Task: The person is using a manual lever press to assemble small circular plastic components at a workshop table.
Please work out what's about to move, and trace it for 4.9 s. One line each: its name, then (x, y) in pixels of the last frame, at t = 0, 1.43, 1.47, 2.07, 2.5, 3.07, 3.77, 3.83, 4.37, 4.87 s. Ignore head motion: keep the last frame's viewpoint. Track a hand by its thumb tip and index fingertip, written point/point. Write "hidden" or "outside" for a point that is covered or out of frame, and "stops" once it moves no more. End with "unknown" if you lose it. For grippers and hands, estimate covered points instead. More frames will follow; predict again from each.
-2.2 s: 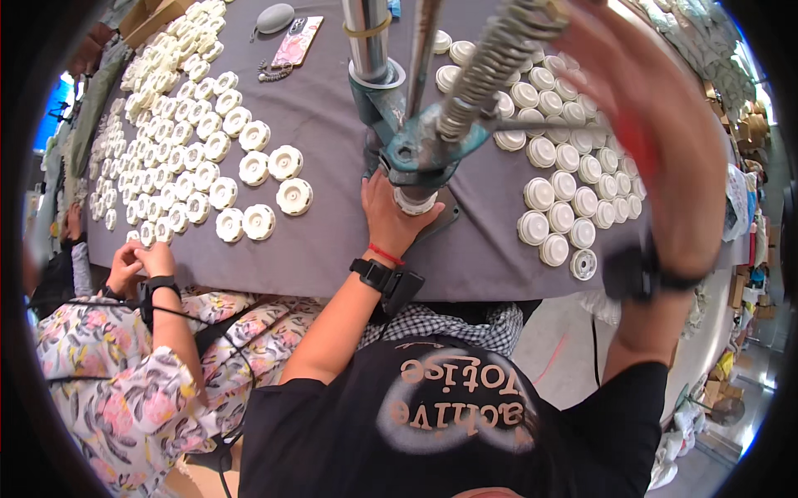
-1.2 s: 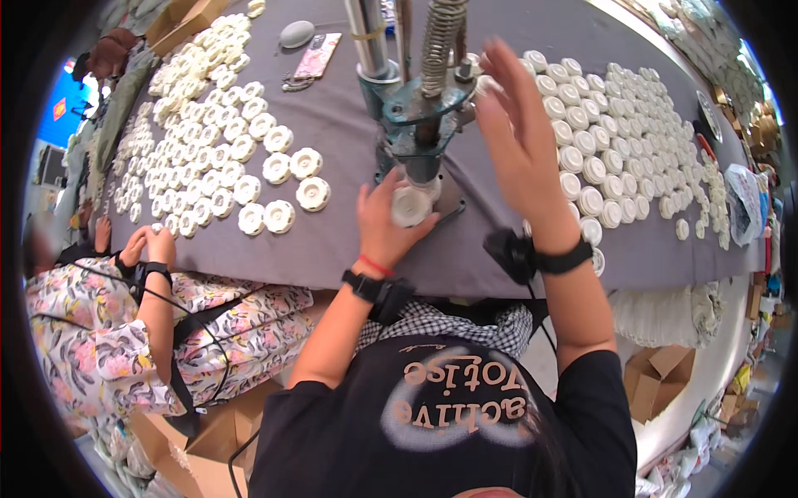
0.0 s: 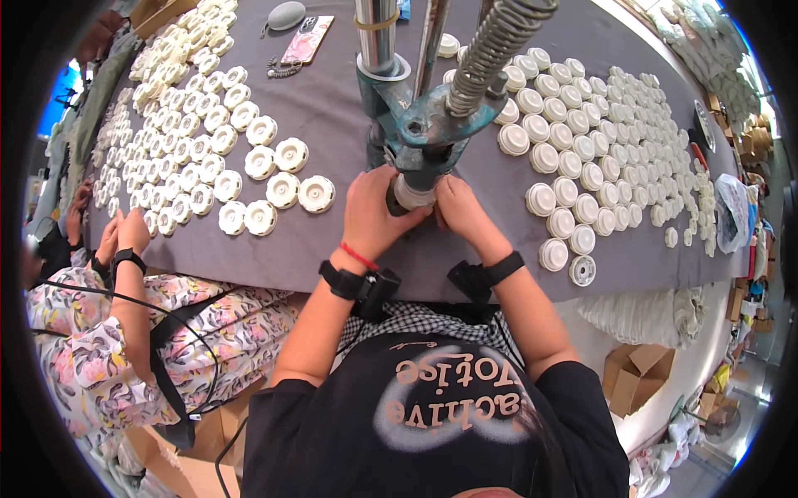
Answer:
press lever with red knob: (486, 19) (480, 183) (478, 177) (463, 26) (463, 26) hidden hidden hidden (502, 50) (478, 182)
white round plastic cap: (317, 193) (317, 193) (317, 193) (317, 193) (285, 165) (280, 159) stops
white round plastic cap: (414, 193) (415, 187) (413, 184) (408, 191) (316, 171) (311, 159) stops
white round plastic cap: (540, 199) (540, 199) (540, 199) (540, 199) (499, 211) (415, 210) (411, 189) (411, 189) (415, 185) (406, 192)
white round plastic cap: (283, 189) (283, 189) (283, 189) (283, 189) (258, 188) stops
left hand: (423, 209)/(399, 172) (430, 217)/(425, 158) (432, 215)/(423, 156) (428, 209)/(399, 170) (329, 179)/(313, 154) (416, 214)/(395, 186) (426, 212)/(409, 164) (423, 210)/(406, 159) (417, 209)/(421, 159) (417, 218)/(406, 160)
right hand: (435, 168)/(422, 182) (486, 213)/(496, 169) (479, 201)/(488, 160) (590, 14)/(551, 14) (488, 224)/(502, 196) (439, 176)/(429, 180) (426, 163)/(422, 159) (423, 168)/(420, 167) outside (479, 220)/(496, 178)

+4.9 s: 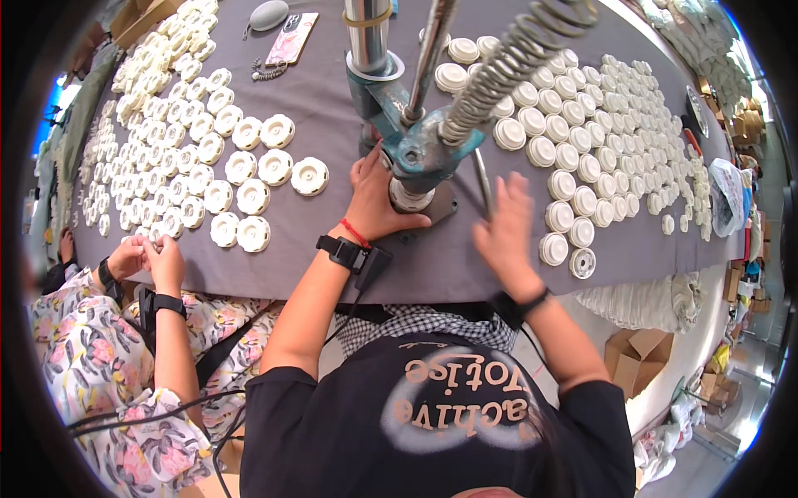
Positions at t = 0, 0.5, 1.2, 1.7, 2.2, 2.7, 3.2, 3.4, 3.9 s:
press lever with red knob: (483, 181) (516, 75) (457, 13) (457, 13) (468, 1) (495, 176) (542, 122) (451, 6) hidden
white round plastic cap: (411, 195) (410, 177) (293, 224) (293, 224) (293, 224) (293, 224) (293, 224) (293, 224) (274, 203)
white round plastic cap: (554, 249) (554, 249) (464, 229) (405, 179) (408, 180) (412, 180) (408, 180) (398, 191) (314, 183)
white round plastic cap: (510, 133) (510, 133) (510, 133) (510, 133) (510, 133) (510, 133) (510, 133) (510, 133) (468, 207)
left hand: (423, 220)/(409, 160) (427, 193)/(405, 160) (430, 249)/(406, 201) (417, 190)/(389, 159) (422, 196)/(396, 165) (427, 209)/(402, 151) (424, 195)/(398, 156) (410, 200)/(379, 165) (335, 187)/(301, 162)
right hand: (485, 220)/(502, 178) (606, 134)/(610, 60) (469, 228)/(468, 206) (427, 162)/(415, 156) outside (501, 219)/(516, 176) (596, 155)/(607, 104) (500, 58)/(503, 28) (462, 219)/(471, 194)

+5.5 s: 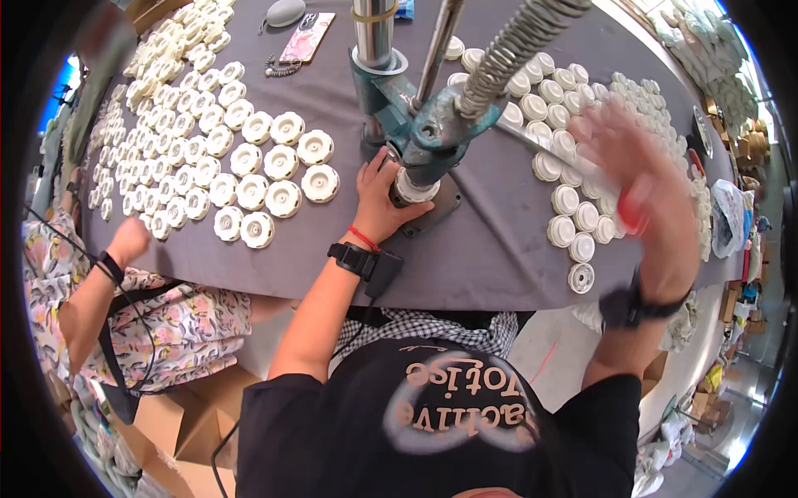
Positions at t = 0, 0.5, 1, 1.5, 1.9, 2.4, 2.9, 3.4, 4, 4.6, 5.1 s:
press lever with red knob: (561, 156) (492, 150) (495, 210) (564, 217) (529, 55) stops
white round plastic cap: (282, 162) (282, 162) (282, 162) (282, 162) (282, 162) (282, 162) (282, 162) (282, 162) (249, 130) hidden hidden
white round plastic cap: (314, 147) (314, 147) (314, 147) (314, 147) (314, 147) (314, 147) (314, 147) (317, 116) (272, 96) (260, 77) (260, 77)
white round plastic cap: (283, 198) (283, 198) (283, 198) (283, 198) (283, 198) (283, 198) (283, 198) (283, 198) (247, 160) hidden hidden
white round plastic cap: (320, 183) (320, 183) (320, 183) (320, 183) (320, 183) (320, 183) (320, 183) (323, 145) (329, 101) (329, 101) (336, 93)
white round plastic cap: (416, 188) (417, 171) (428, 209) (431, 206) (342, 216) (332, 193) (335, 193) hidden hidden hidden hidden
left hand: (425, 206)/(406, 170) (435, 201)/(391, 136) (450, 241)/(396, 168) (442, 221)/(429, 177) (372, 219)/(319, 190) (364, 181)/(346, 154) (365, 182)/(343, 155) (364, 153)/(358, 131) (318, 121)/(309, 102) (260, 94)/(256, 79) (381, 109)/(366, 83)
right hand: (628, 188)/(602, 110) (506, 201)/(501, 180) (488, 234)/(495, 206) (632, 266)/(635, 251) (536, 186)/(552, 148) (484, 252)/(492, 229) (484, 254)/(493, 230) (489, 252)/(496, 231) (504, 252)/(510, 232) stops

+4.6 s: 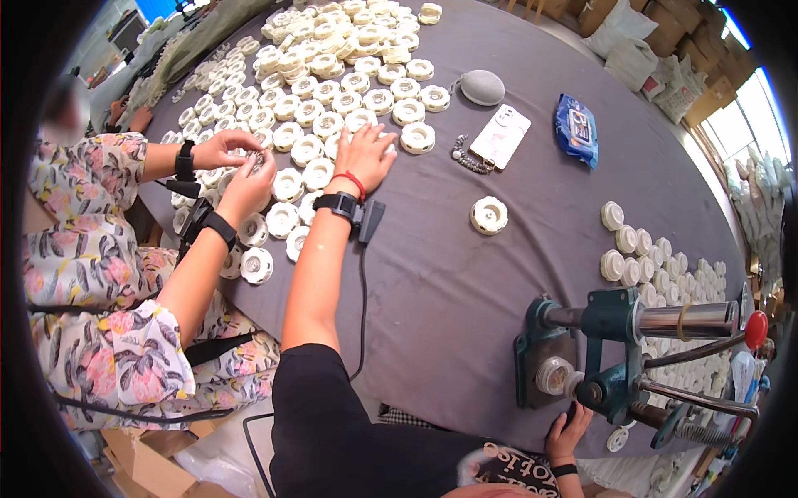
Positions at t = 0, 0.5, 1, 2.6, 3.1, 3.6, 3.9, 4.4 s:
press lever with red knob: (701, 351) (701, 351) (701, 351) (682, 266) (588, 381) (663, 246) stops
white round plastic cap: (489, 215) (489, 206) (375, 168) hidden hidden hidden hidden hidden
white round plastic cap: hidden hidden hidden (545, 364) (545, 365) (560, 363) (428, 316) (388, 254)
white cap with metal insert: (617, 439) (617, 439) (617, 439) (617, 439) (617, 439) (617, 439) (619, 436) (664, 427)
left hand: (391, 154)/(392, 134) (513, 240)/(508, 205) (404, 184)/(399, 155) (548, 379)/(556, 341) (535, 387)/(548, 326) (548, 371)/(551, 338) (423, 322)/(414, 278) (446, 366)/(437, 335)
right hand: (563, 417)/(576, 402) (563, 415)/(576, 399) (553, 402)/(569, 387) (767, 243)/(762, 218) (582, 411)/(613, 379) (693, 445)/(718, 394) (622, 429)/(651, 422) (649, 415)/(668, 413)

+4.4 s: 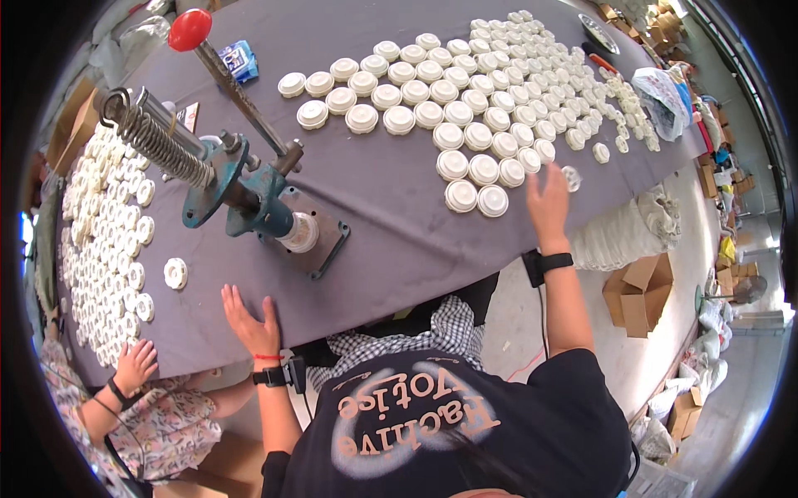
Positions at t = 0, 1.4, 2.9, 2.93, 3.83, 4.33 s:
press lever with red knob: (239, 93) (280, 54) (278, 53) (278, 53) (277, 50) (371, 192)
white cap with metal insert: (570, 179) hidden (564, 160) stops
white round plastic cap: (493, 200) (309, 227) (148, 256) stops
white round plastic cap: (461, 195) (461, 195) (304, 231) (295, 232) (289, 226) (290, 222)
left hand: (263, 299)/(231, 287) (332, 233)/(301, 215) (305, 255)/(264, 229) (312, 249)/(269, 225) (322, 232)/(287, 214) (334, 235)/(277, 202)
right hand: (527, 183)/(550, 164) (173, 15)/(179, 17) (328, 216)/(319, 217) (319, 214)/(310, 218) outside (384, 228)/(381, 187)

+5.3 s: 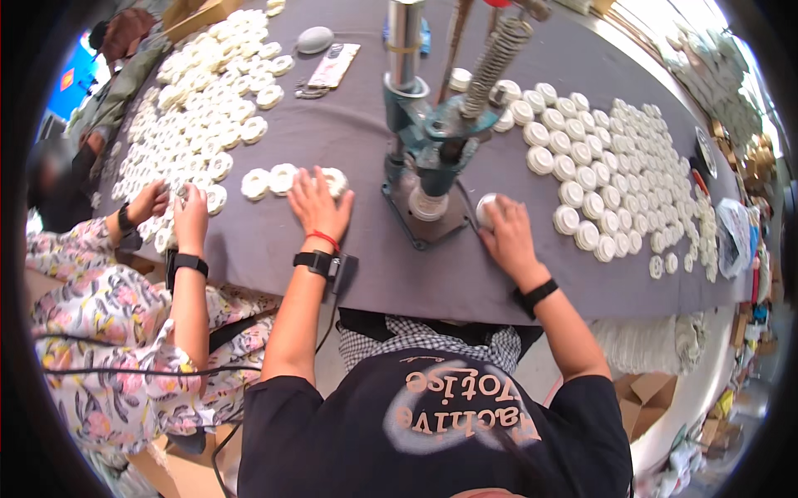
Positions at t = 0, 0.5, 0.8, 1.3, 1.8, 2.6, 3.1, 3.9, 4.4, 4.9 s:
press lever with red knob: (494, 31) (502, 38) (507, 41) (516, 49) (555, 159) (504, 109) (485, 56) (485, 56) (505, 137) (466, 193)
white round plastic cap: (490, 210) (434, 213) (436, 204) (441, 207) (420, 203) (426, 196) (294, 172) (299, 163) stops
white round plastic cap: (566, 219) (566, 219) (566, 219) (566, 219) (566, 219) (520, 221) (499, 222) (413, 197) (406, 200) (403, 193)
left hand: (347, 192)/(314, 167) (445, 232)/(419, 198) (445, 222)/(427, 187) (450, 229)/(441, 189) (428, 226)/(433, 190) (435, 216)/(423, 183) (343, 189)/(315, 164) (427, 202)/(411, 175) (426, 203)/(397, 178) (425, 200)/(397, 169)
right hand: (484, 232)/(487, 205) (460, 206)/(445, 204) (458, 192)/(447, 194) outside (589, 146)/(579, 95) (562, 122)/(551, 79) (488, 229)/(495, 207) (486, 122)/(479, 129) (512, 126)/(509, 72) (478, 226)/(495, 195)

